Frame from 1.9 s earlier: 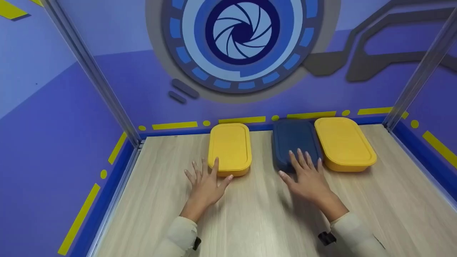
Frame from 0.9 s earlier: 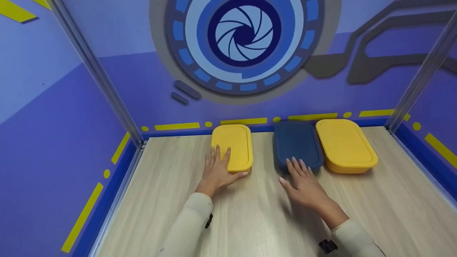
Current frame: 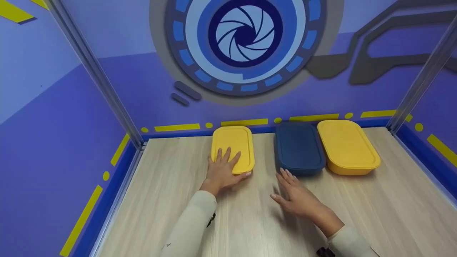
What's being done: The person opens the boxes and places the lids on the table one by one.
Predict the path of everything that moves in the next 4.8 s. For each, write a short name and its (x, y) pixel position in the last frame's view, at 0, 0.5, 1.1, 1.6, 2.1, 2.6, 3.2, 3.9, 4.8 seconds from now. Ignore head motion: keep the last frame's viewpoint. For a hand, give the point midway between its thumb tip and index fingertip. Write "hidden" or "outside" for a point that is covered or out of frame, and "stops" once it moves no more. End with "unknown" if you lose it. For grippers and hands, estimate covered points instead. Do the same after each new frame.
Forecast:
yellow plastic lid: (233, 149) (240, 164) (242, 167) stops
yellow plastic box: (233, 156) (240, 169) (243, 172) stops
left hand: (247, 165) (255, 180) (256, 185) stops
right hand: (276, 186) (276, 192) (267, 190) (262, 186) unknown

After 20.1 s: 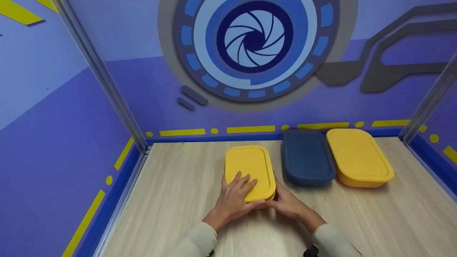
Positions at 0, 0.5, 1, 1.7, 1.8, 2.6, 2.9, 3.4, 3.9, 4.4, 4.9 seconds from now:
yellow plastic lid: (249, 173) (248, 170) (245, 168) (241, 161) (239, 160) (209, 161) (197, 165) (181, 169) (173, 173) (174, 173) (164, 168)
left hand: (263, 191) (261, 190) (254, 190) (249, 184) (245, 183) (201, 176) (182, 177) (168, 182) (161, 191) (168, 198) (161, 191)

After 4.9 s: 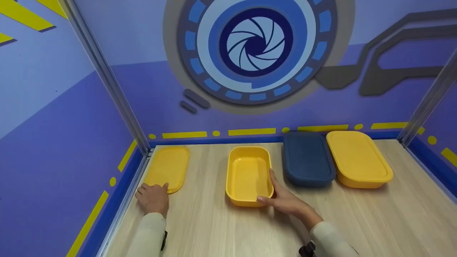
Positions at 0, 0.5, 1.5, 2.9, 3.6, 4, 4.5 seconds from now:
left hand: (163, 193) (160, 189) (162, 190) (162, 190) (161, 186) (206, 192) (228, 201)
right hand: (267, 184) (266, 184) (268, 184) (268, 184) (275, 187) (283, 190) (297, 183)

